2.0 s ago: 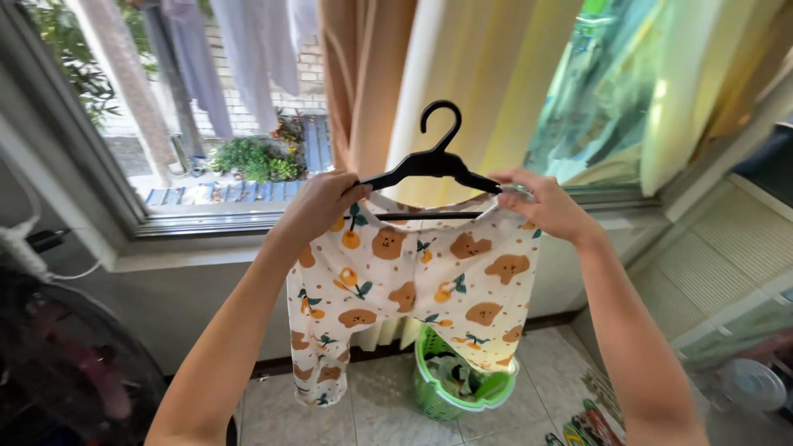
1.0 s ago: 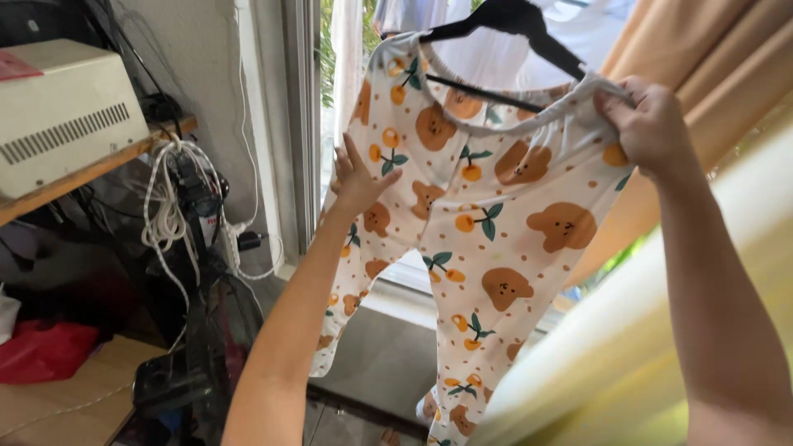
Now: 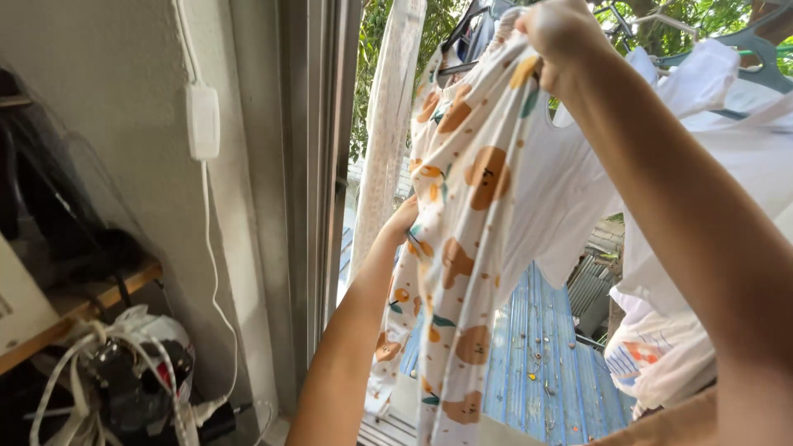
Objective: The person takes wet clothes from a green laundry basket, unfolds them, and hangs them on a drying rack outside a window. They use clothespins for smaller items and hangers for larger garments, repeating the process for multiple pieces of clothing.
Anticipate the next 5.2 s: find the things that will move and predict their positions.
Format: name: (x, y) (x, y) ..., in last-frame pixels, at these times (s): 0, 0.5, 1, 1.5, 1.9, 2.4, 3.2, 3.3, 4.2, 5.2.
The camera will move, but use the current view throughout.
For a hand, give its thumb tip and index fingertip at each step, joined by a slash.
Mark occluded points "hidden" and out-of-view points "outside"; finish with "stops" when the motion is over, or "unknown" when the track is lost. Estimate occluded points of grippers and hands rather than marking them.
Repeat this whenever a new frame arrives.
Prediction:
bear-print pants: (456, 217) (418, 138) (413, 119) (406, 135) (413, 106) (413, 106) hidden hidden hidden hidden
black plastic hanger: (473, 17) outside outside outside hidden hidden hidden hidden hidden hidden
left hand: (419, 193)/(423, 191) (405, 152)/(413, 168) (404, 157)/(407, 162) (400, 178)/(403, 184) (410, 200)/(390, 191) (477, 291)/(478, 277) outside outside outside outside
right hand: (522, 30)/(524, 31) outside outside (420, 34)/(451, 13) (440, 157)/(448, 125) (541, 392)/(551, 370) outside outside outside outside

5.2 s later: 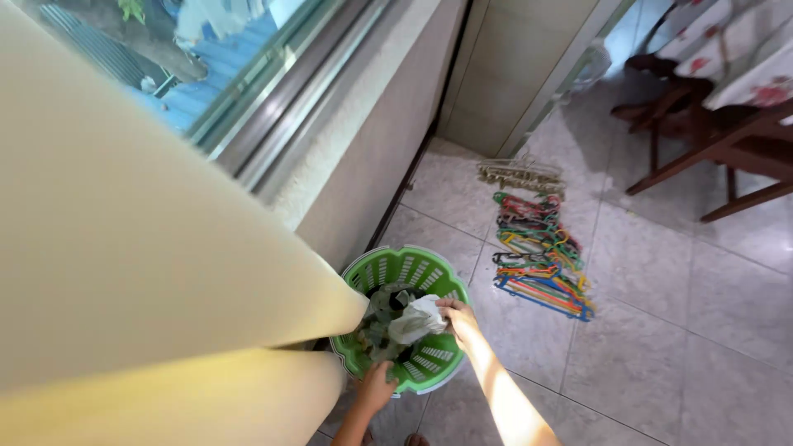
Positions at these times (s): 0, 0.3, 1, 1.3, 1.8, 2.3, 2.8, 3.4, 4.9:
white shorts: (418, 320) (459, 319) outside outside (671, 433) outside outside outside outside
left hand: (398, 376)/(395, 364) (450, 368)/(412, 339) (743, 400)/outside unknown
right hand: (439, 311)/(436, 304) (511, 311)/(510, 296) outside outside outside unknown

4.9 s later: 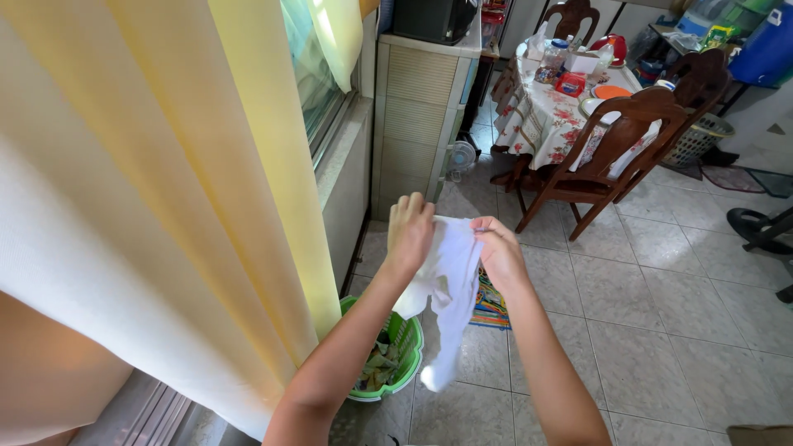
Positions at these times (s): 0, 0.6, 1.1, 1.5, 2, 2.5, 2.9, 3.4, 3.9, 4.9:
white shorts: (446, 279) (437, 258) (425, 285) (443, 281) (486, 265) (487, 251) (461, 269) (450, 272) (471, 241) (543, 212)
blue plastic hanger: (491, 318) (491, 318) (491, 318) (491, 318) (491, 318) (491, 318) (491, 318) (483, 307) (507, 255) (584, 179)
left hand: (431, 221)/(428, 218) (425, 215)/(434, 206) (378, 266)/(379, 233) (389, 265)/(404, 243) (489, 265)/(477, 239) (480, 254)/(477, 241) (453, 272)/(455, 263) (443, 274)/(446, 266) (461, 237)/(466, 229) (538, 180)/(538, 176)
right hand: (474, 237)/(468, 227) (485, 282)/(499, 252) (472, 290)/(470, 280) (501, 302)/(508, 284) (502, 250)/(492, 239) (538, 288)/(534, 287) (503, 315)/(501, 313) (489, 309)/(487, 306) (518, 258)/(514, 255) (596, 183)/(592, 180)

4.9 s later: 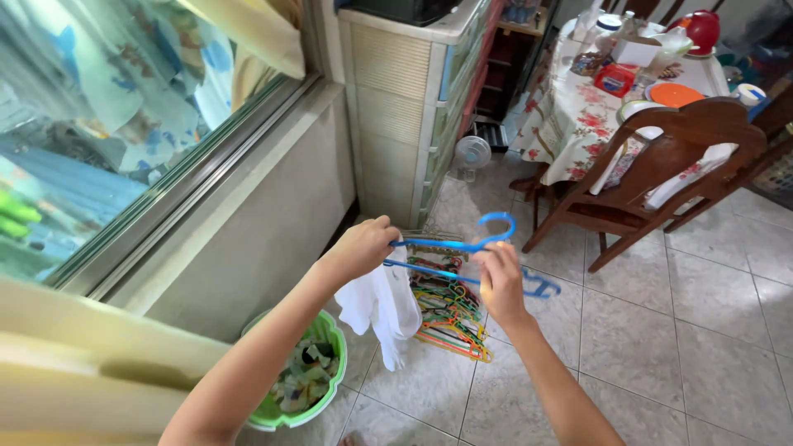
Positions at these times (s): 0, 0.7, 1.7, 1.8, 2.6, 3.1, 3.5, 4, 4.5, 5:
white shorts: (382, 297) (216, 375) outside outside outside outside outside outside outside outside
blue plastic hanger: (471, 253) (134, 365) outside outside outside outside hidden hidden hidden hidden
left hand: (387, 248)/(391, 241) outside/(11, 442) outside outside unknown
right hand: (482, 263)/(473, 259) (306, 326)/(294, 304) outside outside outside outside unknown

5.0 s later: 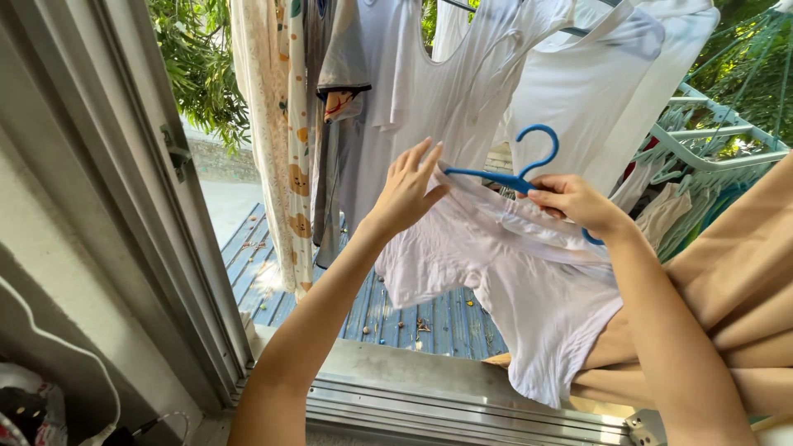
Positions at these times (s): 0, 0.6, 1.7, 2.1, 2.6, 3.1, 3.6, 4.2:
white shorts: (502, 273) (528, 251) (554, 88) (516, 57) (517, 78) (517, 78) hidden hidden
blue plastic hanger: (518, 186) (552, 145) outside outside outside hidden hidden hidden
left hand: (446, 193)/(439, 150) (478, 143)/(461, 149) (453, 122)/(443, 123) (446, 137)/(425, 129) (448, 199)/(438, 184) (441, 264)/(443, 257) outside outside
right hand: (531, 195)/(522, 197) (639, 222)/(621, 185) outside outside (533, 71)/(578, 8) (498, 311)/(507, 285) outside outside

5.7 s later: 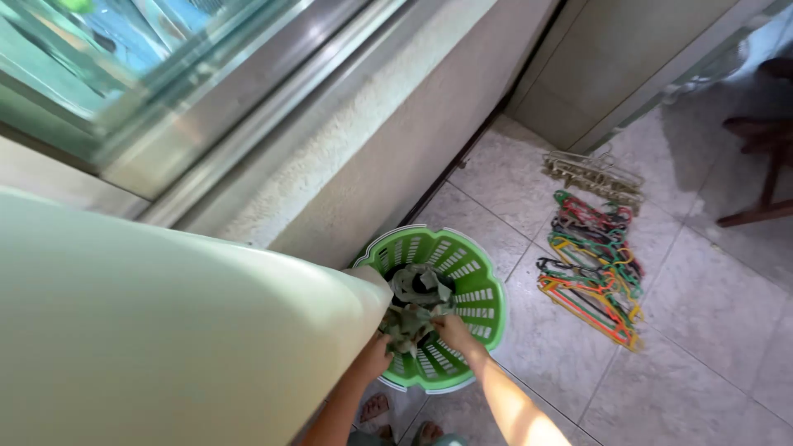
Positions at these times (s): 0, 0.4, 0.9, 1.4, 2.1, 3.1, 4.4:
multicolored checkered cloth: (409, 326) (453, 353) hidden hidden hidden hidden hidden
left hand: (393, 353)/(391, 342) (448, 394)/(413, 320) outside unknown
right hand: (433, 324)/(429, 324) (504, 368)/(495, 358) unknown

